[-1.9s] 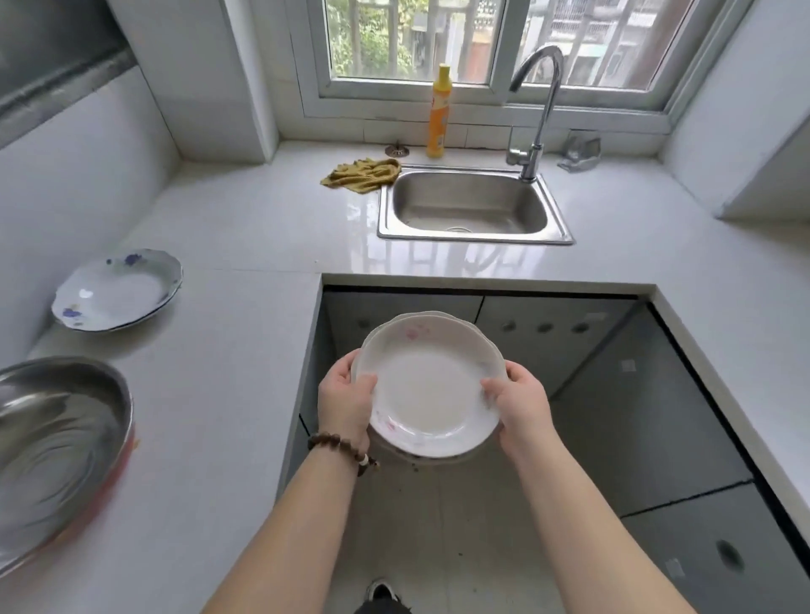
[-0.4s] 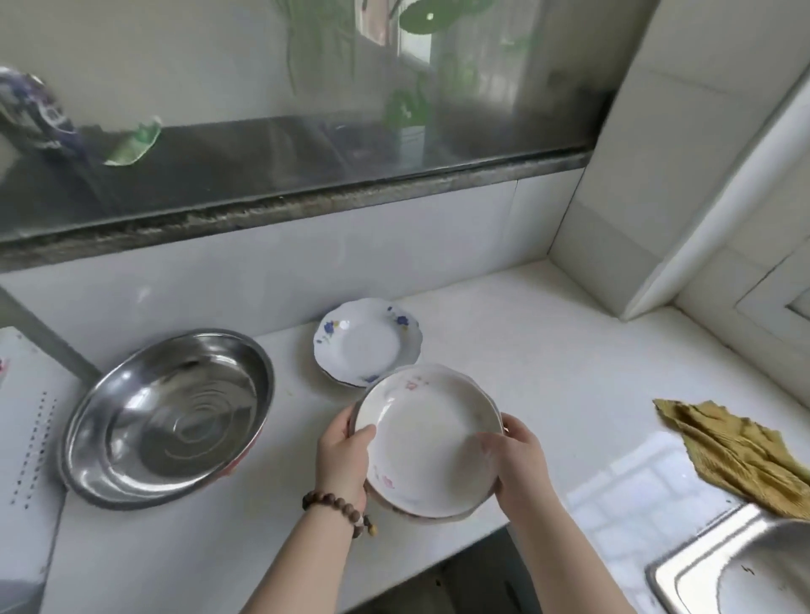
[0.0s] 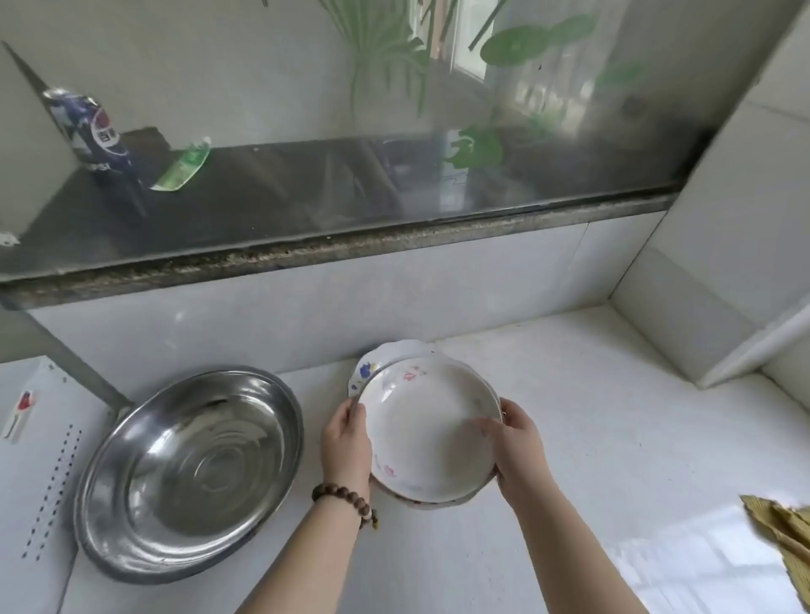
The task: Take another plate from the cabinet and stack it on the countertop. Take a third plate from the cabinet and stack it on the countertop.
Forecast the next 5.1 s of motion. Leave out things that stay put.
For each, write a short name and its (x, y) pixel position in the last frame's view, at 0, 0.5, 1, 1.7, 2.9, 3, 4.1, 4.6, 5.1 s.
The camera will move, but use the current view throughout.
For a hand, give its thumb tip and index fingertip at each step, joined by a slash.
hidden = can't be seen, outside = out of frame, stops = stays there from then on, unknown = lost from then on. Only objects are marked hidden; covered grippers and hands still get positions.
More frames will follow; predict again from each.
white plates with small pink flowers: (428, 429) (407, 370) (408, 375) (414, 373) (391, 440) (391, 440) hidden hidden hidden
left hand: (363, 407)/(378, 396) (343, 366)/(352, 365) (345, 373)/(343, 368) (349, 369)/(360, 373) outside outside unknown
right hand: (480, 430)/(473, 408) (457, 351)/(447, 357) (451, 362)/(446, 360) (461, 348)/(457, 352) (131, 540)/(118, 565) (60, 612)/outside outside outside outside

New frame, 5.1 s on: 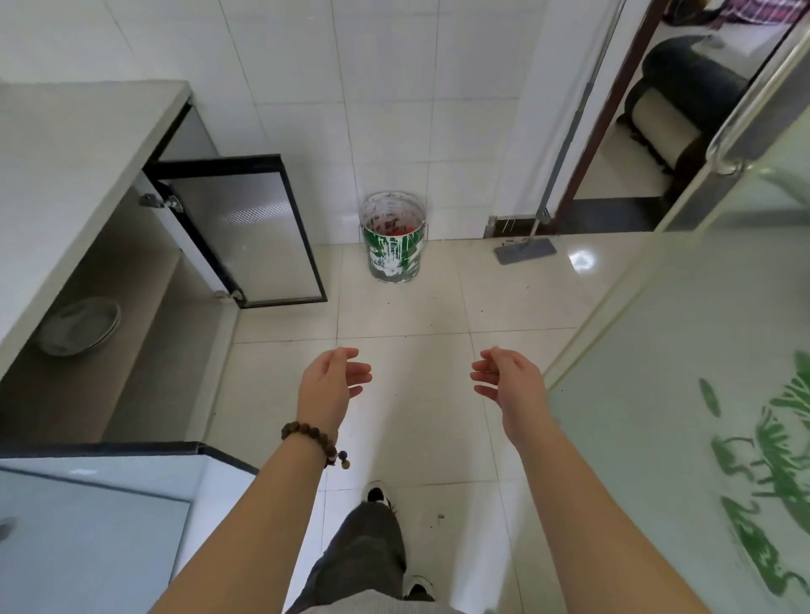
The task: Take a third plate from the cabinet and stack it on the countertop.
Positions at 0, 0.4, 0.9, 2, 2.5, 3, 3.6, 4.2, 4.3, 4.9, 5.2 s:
left hand: (340, 354)/(358, 356) (328, 271)/(343, 271) (264, 216)/(280, 215) (161, 247)/(171, 241) (94, 264)/(106, 257) (89, 282)/(100, 275) (128, 319)/(138, 313) (111, 344)/(117, 336) (105, 344)/(106, 338) (78, 336)/(65, 348) (79, 340)/(70, 345)
right hand: (494, 355)/(481, 358) (439, 256)/(428, 261) (354, 181)/(347, 188) (202, 187)/(200, 189) (131, 204)/(130, 210) (128, 225)/(127, 230) (152, 273)/(152, 279) (133, 298)/(130, 301) (131, 296)/(128, 298) (101, 305)/(96, 306) (111, 306)/(95, 307)

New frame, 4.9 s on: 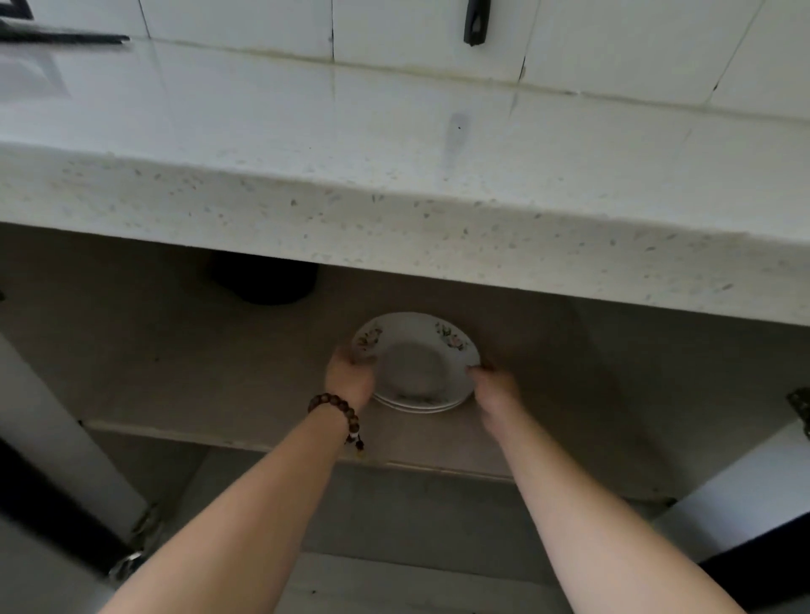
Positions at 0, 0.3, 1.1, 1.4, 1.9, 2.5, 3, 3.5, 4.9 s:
white plates with three rose bouquets on the rim: (415, 362) (415, 364) (354, 439) (284, 472) hidden hidden hidden hidden hidden
left hand: (375, 355)/(361, 343) (369, 358)/(367, 349) (295, 437)/(279, 403) (215, 499)/(197, 464) outside unknown
right hand: (463, 371)/(465, 363) (464, 386)/(463, 364) (421, 434)/(439, 397) (389, 498)/(407, 439) outside/(373, 512) unknown

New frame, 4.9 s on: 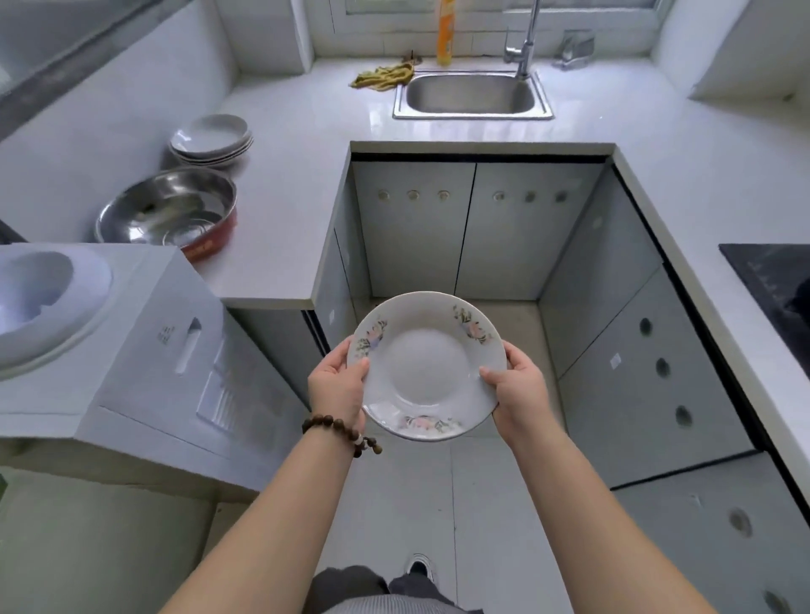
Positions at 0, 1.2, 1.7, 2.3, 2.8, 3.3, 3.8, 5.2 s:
white plates with three rose bouquets on the rim: (427, 366) (397, 145) (378, 97) (293, 95) (223, 88) (202, 106) (207, 116) (210, 89)
left hand: (369, 363)/(366, 339) (363, 153)/(358, 136) (351, 115)/(340, 105) (272, 127)/(256, 108) (203, 126)/(197, 104) (183, 144)/(174, 139) (186, 150)/(176, 152) (183, 169)/(180, 162)
right hand: (481, 376)/(477, 343) (431, 150)/(425, 129) (405, 97)/(393, 78) (318, 99)/(298, 86) (251, 92)/(230, 82) (225, 102)/(206, 100) (231, 112)/(211, 112) (190, 121)/(191, 126)

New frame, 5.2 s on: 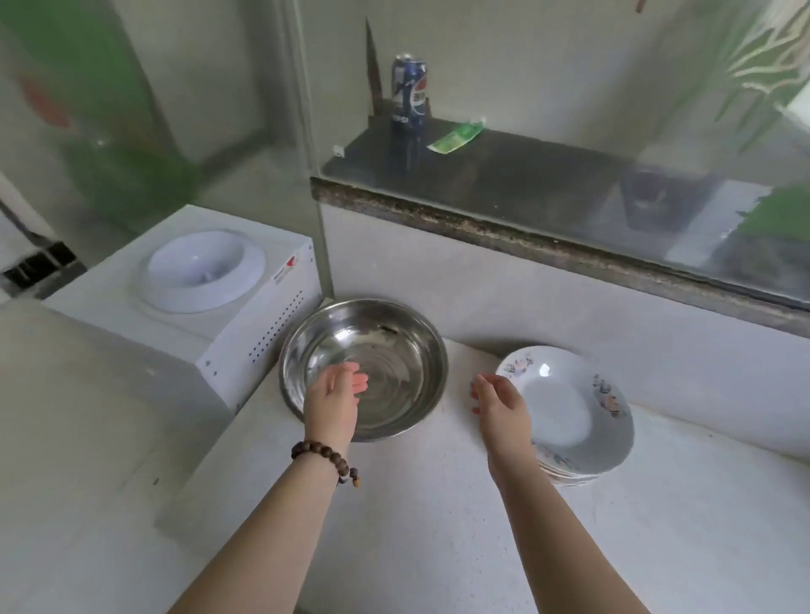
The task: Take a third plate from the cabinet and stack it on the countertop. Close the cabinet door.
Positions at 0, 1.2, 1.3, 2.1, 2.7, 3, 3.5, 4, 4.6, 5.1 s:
left hand: (348, 370)/(362, 366) outside outside outside outside outside outside outside outside outside
right hand: (477, 379)/(466, 380) outside outside outside outside outside outside outside outside outside

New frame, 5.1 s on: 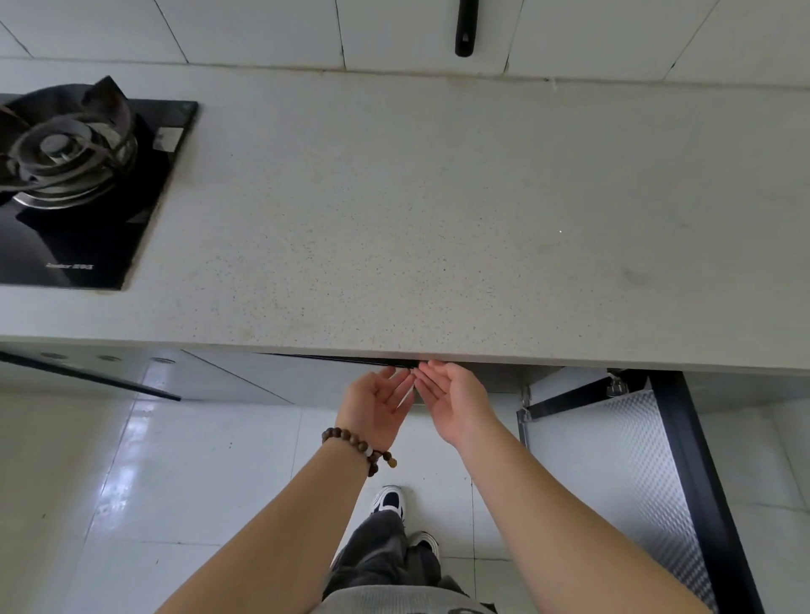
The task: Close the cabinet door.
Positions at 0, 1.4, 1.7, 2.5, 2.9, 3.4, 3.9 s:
black-framed grey cabinet door: (626, 487) (626, 487) (605, 480) (550, 428) (540, 406) (538, 400) (543, 396)
left hand: (391, 386)/(398, 369) outside outside outside (475, 526)/(484, 515) (432, 443)/(437, 437) (424, 398)/(438, 390)
right hand: (434, 369)/(424, 361) outside outside (589, 589)/(571, 578) (514, 491)/(495, 484) (481, 427)/(465, 424) (467, 385)/(459, 383)

